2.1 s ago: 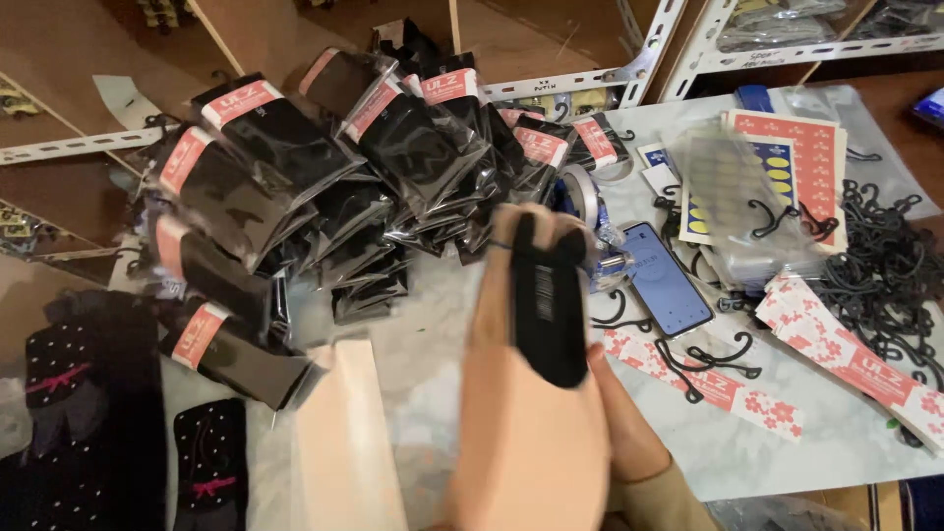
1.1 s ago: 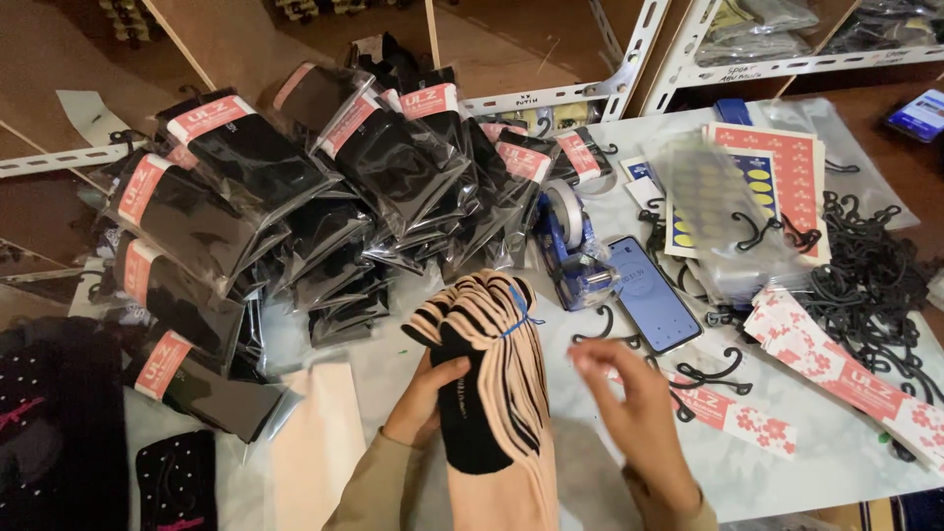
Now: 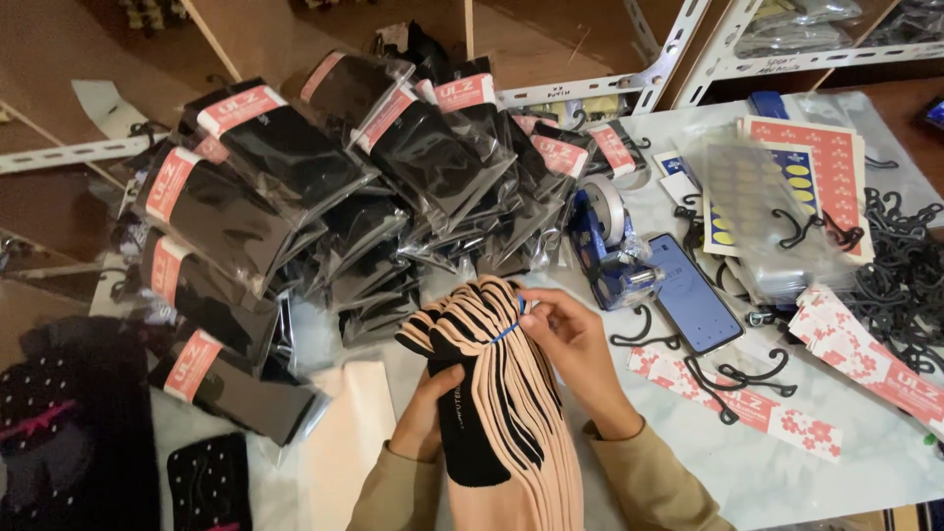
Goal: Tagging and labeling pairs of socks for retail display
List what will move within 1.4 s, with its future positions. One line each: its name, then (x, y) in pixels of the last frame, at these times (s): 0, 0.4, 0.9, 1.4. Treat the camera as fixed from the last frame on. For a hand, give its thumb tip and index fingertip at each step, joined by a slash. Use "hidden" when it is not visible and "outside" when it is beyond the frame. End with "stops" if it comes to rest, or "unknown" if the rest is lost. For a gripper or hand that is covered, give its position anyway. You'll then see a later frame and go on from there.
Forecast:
stack of peach and black toe socks: (499, 413) (502, 403) (472, 412) (513, 415)
blue tie string: (510, 324) (515, 317) (547, 345) (591, 383)
left hand: (463, 367)/(464, 332) (469, 355)/(480, 326) (449, 361)/(449, 328) (472, 316)/(391, 300)
right hand: (524, 317)/(518, 295) (532, 301)/(530, 301) (778, 278)/(761, 291) outside/(628, 512)

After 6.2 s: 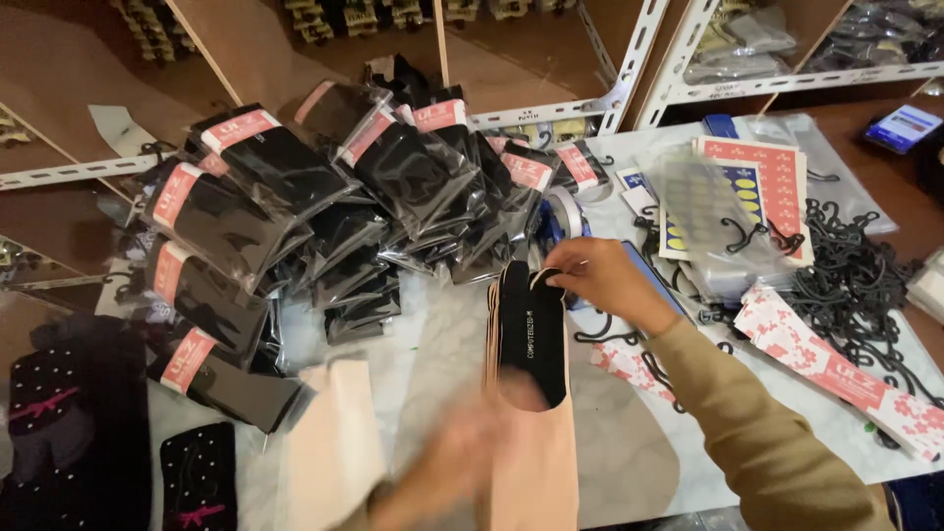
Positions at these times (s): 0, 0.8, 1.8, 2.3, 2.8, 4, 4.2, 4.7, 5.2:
peach and black sock pair: (533, 391) (599, 318) (526, 425) (527, 427) (530, 429) (444, 385) stops
peach and black sock pair: hidden hidden hidden hidden hidden (528, 391) (535, 413) (532, 416) (532, 482)
black plastic hanger hook: (605, 332) (605, 332) (605, 332) (602, 305) (470, 328) (452, 310) stops
left hand: (504, 399)/(515, 377) (575, 518)/(568, 494) (534, 356)/(536, 356) (527, 371)/(533, 364) (515, 376)/(479, 374) (514, 445)/(538, 419) outside (481, 344)/(551, 387) (539, 419)/(546, 416)
right hand: (551, 284)/(546, 265) (576, 118)/(587, 114) (592, 406)/(560, 393) (602, 331)/(600, 314) (488, 329)/(486, 333) (533, 281)/(531, 269) (539, 293)/(534, 282) (568, 426)/(573, 411) (719, 355)/(728, 329)

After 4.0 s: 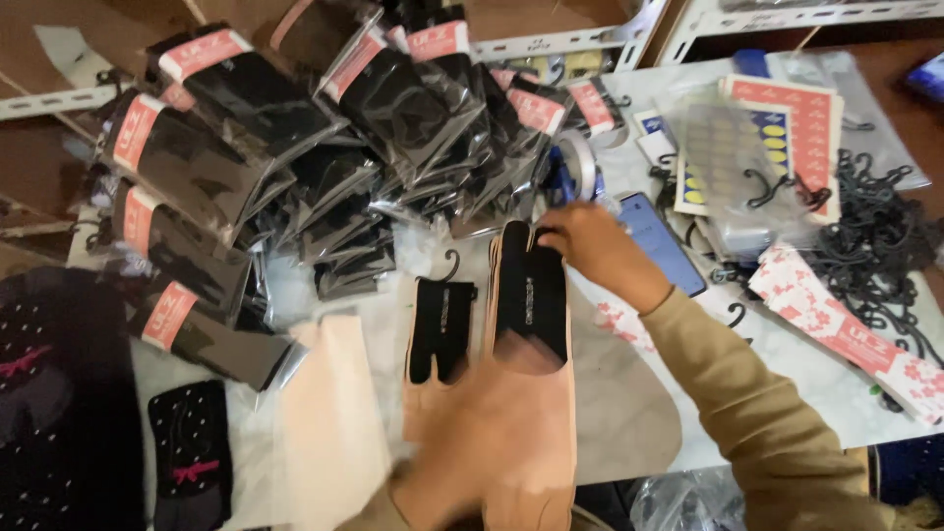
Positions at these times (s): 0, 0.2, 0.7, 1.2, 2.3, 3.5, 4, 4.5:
peach and black sock pair: (531, 354) (537, 377) (537, 383) (534, 447) (533, 445) (524, 400) (433, 342) (430, 341)
black plastic hanger hook: (735, 317) (735, 317) (735, 317) (735, 317) (604, 312) (534, 311) (443, 253) (443, 253)
left hand: (516, 412)/(542, 387) outside (484, 306)/(556, 352) (543, 385)/(550, 381) (538, 386)/(539, 385) (502, 433)/(499, 439) (410, 365)/(398, 372) outside/(600, 509)
right hand: (541, 238)/(539, 224) (545, 251)/(541, 239) (575, 395)/(581, 379) (732, 319)/(744, 291) (616, 313)/(600, 312) (536, 300)/(518, 318) (471, 245)/(458, 223) (544, 254)/(542, 230)

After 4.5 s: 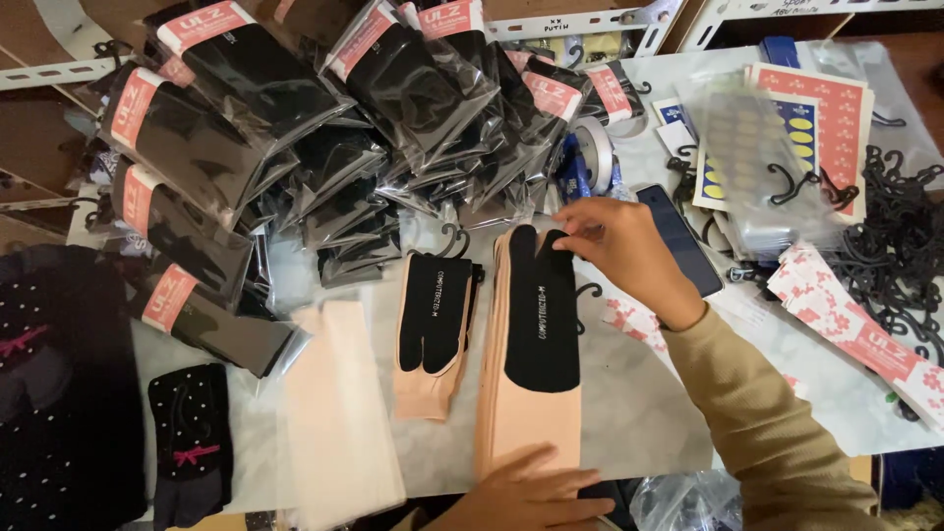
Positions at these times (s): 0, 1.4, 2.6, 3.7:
peach and black sock pair: (540, 376) (532, 444) (441, 335) (421, 334)
black plastic hanger hook: (587, 302) (578, 302) (459, 237) (437, 238)
left hand: outside/(603, 509) (531, 388)/(524, 401) (406, 371)/(420, 368) (560, 505)/(590, 491)
right hand: (553, 245)/(553, 220) (602, 299)/(600, 301) (463, 231)/(459, 248) (536, 248)/(532, 236)

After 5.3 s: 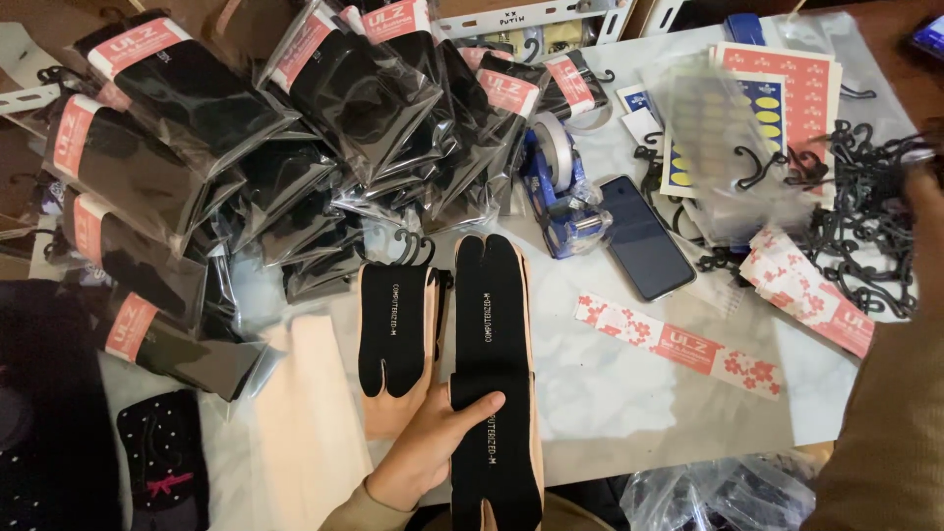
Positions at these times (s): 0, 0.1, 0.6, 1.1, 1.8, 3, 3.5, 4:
peach and black sock pair: (494, 450) (494, 451) (497, 453) (499, 456) (501, 453) (396, 346) (384, 340) (384, 340)
bunch of black plastic hooks: (892, 170) (840, 185) (573, 329) stops
black plastic hanger hook: hidden hidden hidden hidden (493, 346) (392, 248) stops
left hand: (502, 395)/(503, 378) (502, 394)/(504, 373) (505, 396)/(510, 380) (506, 398)/(512, 384) (484, 413)/(493, 414) (365, 384)/(355, 384) (492, 393)/(517, 377) outside/(577, 496)
right hand: (898, 172)/(915, 151) (840, 196)/(866, 171) (668, 303)/(652, 294) (613, 314)/(560, 312) (520, 362)/(515, 349) (417, 229)/(412, 208) (497, 261)/(493, 243) (507, 277)/(497, 258)

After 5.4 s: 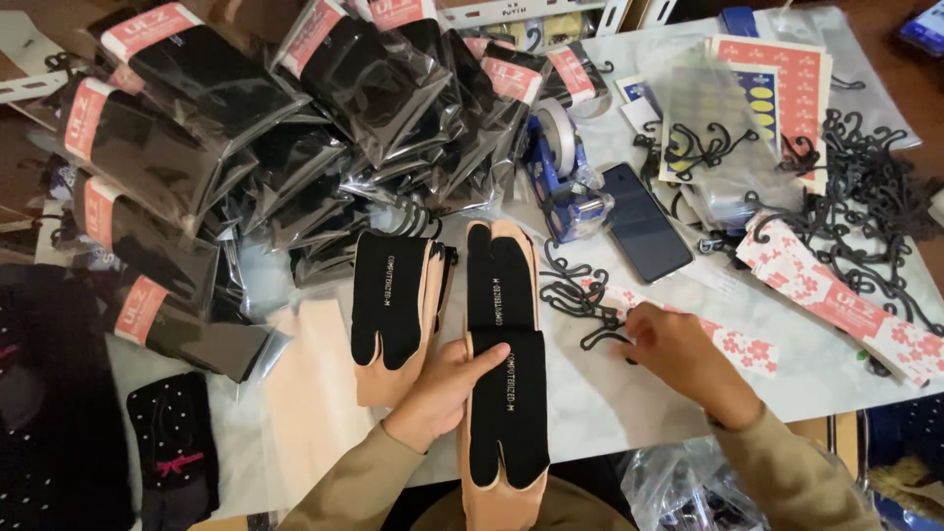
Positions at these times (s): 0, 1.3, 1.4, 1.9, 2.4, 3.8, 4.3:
peach and black sock pair: (506, 420) (459, 336) (409, 314) (387, 317) stops
peach and black sock pair: hidden hidden hidden (497, 338) (508, 355) (502, 433) (502, 434)
black plastic hanger hook: (608, 336) (488, 234) (428, 206) (399, 218) (399, 218) hidden hidden
black plastic hanger hook: hidden hidden hidden hidden hidden (623, 302) (484, 302)
left hand: (507, 346)/(518, 338) (427, 385)/(433, 388) (373, 363)/(385, 368) (499, 392)/(513, 381) (559, 457)/(569, 428) (515, 370)/(522, 354) (495, 392)/(505, 382)
right hand: (617, 353)/(629, 341) (470, 224)/(460, 242) (418, 205)/(411, 217) (502, 251)/(501, 230) (515, 234)/(508, 219) (616, 281)/(624, 274) (500, 334)/(499, 318)

